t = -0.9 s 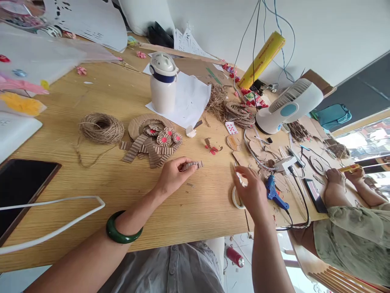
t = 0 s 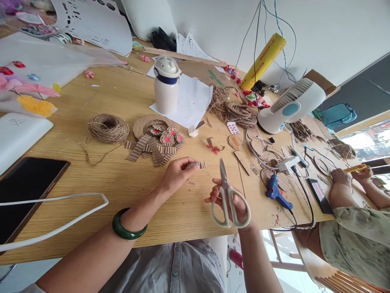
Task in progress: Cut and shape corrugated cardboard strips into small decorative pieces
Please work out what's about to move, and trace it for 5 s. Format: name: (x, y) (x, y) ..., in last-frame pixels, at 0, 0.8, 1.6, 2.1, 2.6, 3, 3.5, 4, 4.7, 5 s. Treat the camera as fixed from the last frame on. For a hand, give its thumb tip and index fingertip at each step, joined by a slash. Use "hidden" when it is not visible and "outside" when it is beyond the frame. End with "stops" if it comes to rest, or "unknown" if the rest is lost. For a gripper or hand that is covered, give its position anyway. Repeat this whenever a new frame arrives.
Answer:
white-handled scissors: (227, 194) (217, 191) (241, 184) (243, 182) stops
small corrugated cardboard strip: (197, 165) (199, 168) (202, 170) (195, 161) (202, 159) (200, 158) (200, 162) (199, 160) (201, 154) (201, 155)
left hand: (200, 165)/(199, 167) (203, 168)/(201, 172) (205, 171)/(204, 174) (198, 162)/(199, 158) (199, 162)/(204, 158) (198, 160)/(200, 163) (196, 160)/(198, 163) (197, 161)/(197, 163) (202, 165)/(202, 169) (200, 164)/(205, 164)
right hand: (237, 198)/(218, 182) (228, 189)/(205, 183) (236, 174)/(234, 166) (202, 161)/(202, 162) (203, 162)/(202, 162) (201, 163)/(200, 164) (203, 160)/(202, 162) (199, 163)/(199, 161) (208, 155)/(206, 159) (208, 155)/(207, 158)

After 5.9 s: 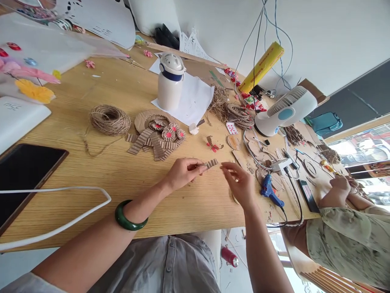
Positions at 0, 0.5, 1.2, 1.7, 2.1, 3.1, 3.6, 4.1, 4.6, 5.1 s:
white-handled scissors: (232, 194) (239, 181) (224, 197) (225, 198) (221, 194) (241, 180) stops
small corrugated cardboard strip: (208, 164) (205, 167) (206, 167) (206, 167) (207, 168) (207, 166) (199, 156) (203, 152) (200, 155) (198, 153)
left hand: (208, 168)/(205, 173) (206, 164)/(201, 175) (204, 163)/(199, 174) (204, 164)/(200, 174) (205, 165)/(202, 174) (206, 166)/(205, 172) (195, 153)/(197, 149) (202, 159)/(203, 156) (200, 156)/(200, 159) (199, 156)/(200, 159)
right hand: (225, 169)/(222, 165) (241, 191)/(241, 177) (241, 210)/(213, 193) (241, 209)/(213, 195) (233, 200)/(209, 188) (221, 169)/(219, 158) (204, 155)/(204, 157) (203, 157)/(203, 157) stops

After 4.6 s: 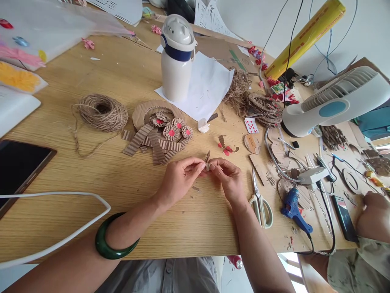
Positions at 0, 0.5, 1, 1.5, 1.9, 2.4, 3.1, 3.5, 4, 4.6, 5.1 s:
white-handled scissors: (258, 198) (258, 198) (258, 198) (258, 198) (258, 198) (257, 200) (271, 219) (237, 231) (234, 226) (248, 197) (257, 198)
small corrugated cardboard strip: (207, 163) (205, 160) (207, 162) (208, 162) (210, 167) (208, 171) (213, 172) (216, 177) (219, 182) (216, 179) (215, 182)
left hand: (207, 165)/(207, 168) (205, 165)/(206, 168) (206, 162)/(207, 166) (204, 164)/(206, 158) (211, 171)/(212, 169) (211, 171)/(209, 176) (212, 174)/(210, 181) (215, 179)/(216, 181) (216, 183)/(218, 186) (216, 179)/(216, 181) (216, 181)/(215, 185)
right hand: (211, 165)/(210, 166) (208, 167)/(209, 169) (212, 166)/(212, 167) (214, 163)/(212, 166) (216, 164)/(215, 169) (260, 196)/(261, 187) (285, 244)/(256, 201) (260, 264)/(219, 216) (254, 250)/(215, 212) (245, 201)/(249, 186) (217, 187)/(216, 179)

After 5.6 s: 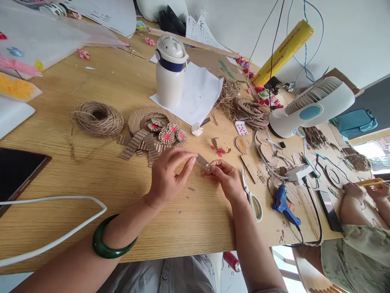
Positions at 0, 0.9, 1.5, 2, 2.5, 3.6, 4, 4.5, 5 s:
white-handled scissors: (250, 195) (250, 195) (250, 195) (250, 195) (250, 195) (250, 195) (250, 195) (244, 194) (232, 214)
small corrugated cardboard strip: (204, 163) (202, 170) (201, 166) (200, 164) (202, 168) (204, 168) (210, 167) (206, 172) (207, 173)
left hand: (196, 160)/(199, 156) (202, 171)/(203, 177) (202, 170)/(201, 175) (204, 169)/(204, 174) (202, 170)/(201, 175) (204, 173)/(208, 163) (203, 168)/(200, 172) (204, 170)/(202, 175) (204, 171)/(204, 177)
right hand: (211, 166)/(211, 167) (206, 171)/(205, 173) (204, 172)/(206, 172) (206, 171)/(209, 172) (208, 169)/(211, 172) (213, 165)/(212, 178) (228, 169)/(224, 169) (246, 206)/(249, 191) (241, 220)/(218, 199)

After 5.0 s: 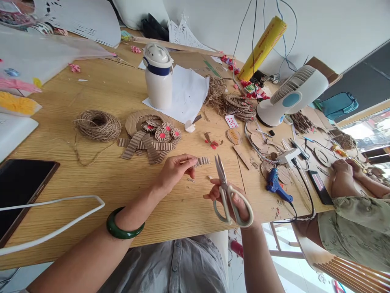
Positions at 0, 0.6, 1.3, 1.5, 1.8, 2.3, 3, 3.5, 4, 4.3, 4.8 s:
white-handled scissors: (227, 192) (219, 190) (223, 194) (219, 196) (217, 194) (220, 192) (215, 197) (215, 196) (213, 195) (218, 200) (240, 183)
left hand: (198, 160)/(199, 165) (200, 162)/(203, 165) (200, 160)/(199, 166) (200, 160)/(197, 169) (200, 162)/(199, 169) (197, 158)/(198, 167) (196, 158)/(196, 169) (196, 157)/(196, 171) (197, 158)/(198, 172) (197, 157)/(193, 174) (201, 162)/(198, 175)
right hand: (233, 194)/(213, 181) (228, 189)/(206, 184) (222, 194)/(210, 186) (219, 198)/(205, 189) (217, 198)/(203, 190) (224, 190)/(207, 185) (219, 197)/(201, 193) (220, 196)/(201, 194) (219, 194)/(199, 192) (227, 202)/(206, 197) (240, 183)/(239, 173)

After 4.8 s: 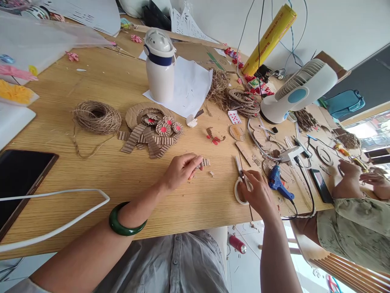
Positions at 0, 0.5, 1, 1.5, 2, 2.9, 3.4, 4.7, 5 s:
small corrugated cardboard strip: (204, 163) (199, 161) (199, 145) (202, 148) (200, 151) (199, 149) (199, 149) (204, 150) (200, 154)
left hand: (203, 157)/(200, 170) (201, 153)/(195, 166) (198, 152)/(203, 149) (200, 154)/(200, 151) (196, 152)/(197, 155) (198, 151)/(199, 155) (196, 151)/(197, 153) (203, 161)/(205, 163) (202, 156)/(203, 150)
right hand: (242, 180)/(241, 170) (200, 159)/(200, 160) (203, 150)/(203, 151) (202, 152)/(202, 151) (200, 153)/(200, 153) (201, 152)/(201, 153) (201, 151)/(201, 153) (212, 148)/(211, 150) (206, 152)/(202, 153)

